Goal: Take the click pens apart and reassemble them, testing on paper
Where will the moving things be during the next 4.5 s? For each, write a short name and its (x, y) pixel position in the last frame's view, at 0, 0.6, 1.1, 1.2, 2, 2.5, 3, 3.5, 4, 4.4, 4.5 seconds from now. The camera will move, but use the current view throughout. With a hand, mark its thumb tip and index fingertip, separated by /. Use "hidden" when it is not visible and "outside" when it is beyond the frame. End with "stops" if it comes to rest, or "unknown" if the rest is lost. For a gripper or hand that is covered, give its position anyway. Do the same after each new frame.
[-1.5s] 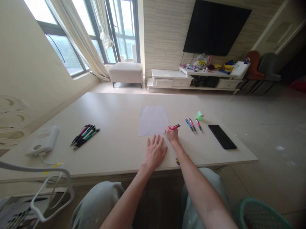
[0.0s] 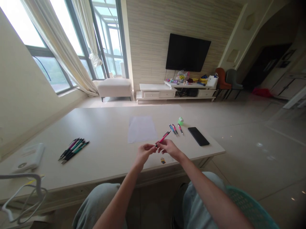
pink click pen: (163, 138) (180, 126) (179, 127) stops
green click pen barrel: hidden hidden hidden hidden hidden (130, 139) (137, 142) stops
left hand: (157, 147)/(156, 148) (142, 149)/(141, 146) (122, 153)/(123, 152) (112, 152)/(112, 152) (78, 153)/(77, 155) (136, 142)/(136, 144) (136, 139)/(135, 139) stops
right hand: (158, 143)/(157, 144) (179, 130)/(179, 131) (178, 130)/(179, 132) (179, 131)/(180, 132) (176, 130)/(176, 131) (142, 138)/(140, 150) (145, 142)/(146, 148) (142, 142)/(145, 148) (144, 143)/(144, 150) stops

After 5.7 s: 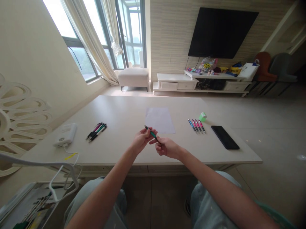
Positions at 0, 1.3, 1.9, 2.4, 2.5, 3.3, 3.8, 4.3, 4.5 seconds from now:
green click pen barrel: (153, 134) (158, 140) (155, 135) (160, 134) (160, 134) (155, 136) (152, 134) (154, 133) (156, 133)
left hand: (151, 129)/(151, 128) (154, 141)/(155, 143) (150, 137)/(154, 137) (154, 140)/(159, 134) (153, 140)/(160, 134) (157, 137)/(156, 144) (152, 135)/(154, 135) (154, 135)/(156, 134) (155, 135)/(157, 134)
right hand: (156, 136)/(153, 144) (160, 144)/(159, 147) (158, 129)/(160, 140) (159, 129)/(166, 137) (159, 129)/(166, 137) (157, 131)/(162, 138) (157, 130)/(158, 133) (160, 130)/(161, 132) (161, 131)/(162, 132)

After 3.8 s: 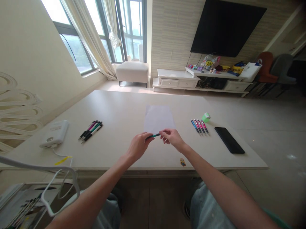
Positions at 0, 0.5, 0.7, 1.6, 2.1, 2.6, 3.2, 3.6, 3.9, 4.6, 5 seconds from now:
green click pen barrel: (153, 136) (156, 135) (157, 135) (160, 135) (157, 135) (158, 138) (160, 141) (161, 141) (161, 141) (163, 143) (163, 157)
black pen grip and tip section: hidden hidden hidden hidden (183, 127) (184, 133) (185, 139) (183, 139) (183, 139) stops
thin pen ink refill: hidden hidden hidden hidden (166, 131) (163, 128) (165, 130) (165, 131) (165, 131) (168, 132) (170, 139)
left hand: (153, 138)/(155, 137) (156, 137)/(157, 136) (157, 137)/(159, 136) (162, 137)/(163, 138) (161, 135)/(162, 134) (163, 137)/(161, 135) (165, 139)/(163, 139) (166, 140)/(164, 139) (166, 140)/(164, 139) (168, 141)/(167, 139) (171, 143)/(171, 147)
right hand: (159, 132)/(159, 135) (163, 132)/(163, 134) (163, 133)/(164, 133) (170, 130)/(170, 131) (177, 124)/(178, 121) (180, 130)/(183, 131) (181, 142)/(181, 139) (180, 142)/(180, 139) (180, 142)/(180, 140) (176, 136)/(175, 136) (171, 135)/(170, 138)

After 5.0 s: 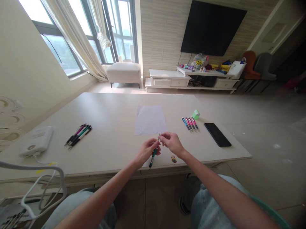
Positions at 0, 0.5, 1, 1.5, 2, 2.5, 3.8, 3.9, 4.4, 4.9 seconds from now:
green click pen barrel: (153, 156) (149, 153) (151, 157) (150, 156) (145, 153) (146, 154) (148, 152) (149, 151) (153, 145) (157, 140)
thin pen ink refill: (159, 137) (151, 135) (156, 136) (168, 132) (162, 137) (162, 136) (164, 140) stops
tiny pen spring: (160, 135) (167, 135) hidden hidden hidden hidden hidden hidden hidden hidden
left hand: (160, 142)/(161, 146) (154, 136)/(155, 139) (158, 139)/(158, 142) (155, 138)/(156, 138) (149, 137)/(149, 135) (150, 139)/(150, 136) (149, 136)/(149, 134) (150, 135)/(150, 133) (149, 134)/(148, 131) (147, 140)/(146, 136)
right hand: (160, 134)/(160, 136) (167, 140)/(167, 141) (161, 137)/(160, 139) (166, 133)/(166, 135) (163, 144)/(165, 143) (166, 142)/(167, 143) (155, 150)/(158, 157) (150, 156)/(154, 165) (153, 151)/(155, 156) (157, 146)/(160, 147)

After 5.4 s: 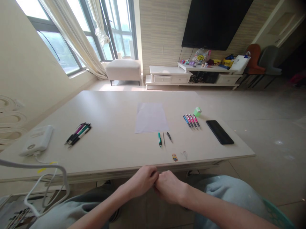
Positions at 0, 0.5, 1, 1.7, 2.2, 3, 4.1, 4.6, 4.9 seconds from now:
green click pen barrel: (160, 139) (160, 139) (160, 138) (150, 143) (150, 142) (154, 141) (150, 138) (154, 140) (155, 141)
thin pen ink refill: (164, 139) (164, 139) (164, 139) (160, 138) (163, 127) (157, 131) (149, 129) (154, 132) (158, 133)
tiny pen spring: hidden hidden hidden hidden hidden hidden (164, 131) (161, 125) (160, 127)
left hand: (159, 173)/(153, 181) (159, 167)/(154, 177) (161, 137)/(157, 140) (151, 145)/(150, 146) (152, 144)/(153, 143) (156, 143)/(156, 142) (154, 141)/(153, 139) unknown
right hand: (157, 188)/(158, 188) (161, 184)/(162, 185) (184, 134)/(184, 136) (164, 142)/(165, 142) (162, 130)/(164, 132) (156, 134)/(157, 135) (164, 130)/(164, 131) (164, 124)/(164, 122) (164, 125)/(162, 123)

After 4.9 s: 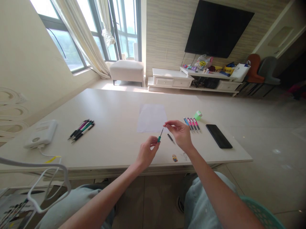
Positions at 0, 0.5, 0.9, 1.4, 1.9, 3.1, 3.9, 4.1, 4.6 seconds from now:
black pen grip and tip section: (171, 138) (171, 138) (171, 138) (168, 126) (170, 127) (161, 138) stops
right hand: (167, 125)/(166, 123) (162, 129)/(161, 125) (169, 133)/(170, 132) (172, 127)/(172, 126) (174, 127)/(173, 124) (162, 135)/(163, 137) (163, 133)/(164, 138) (163, 134)/(163, 136) (163, 134)/(163, 134)

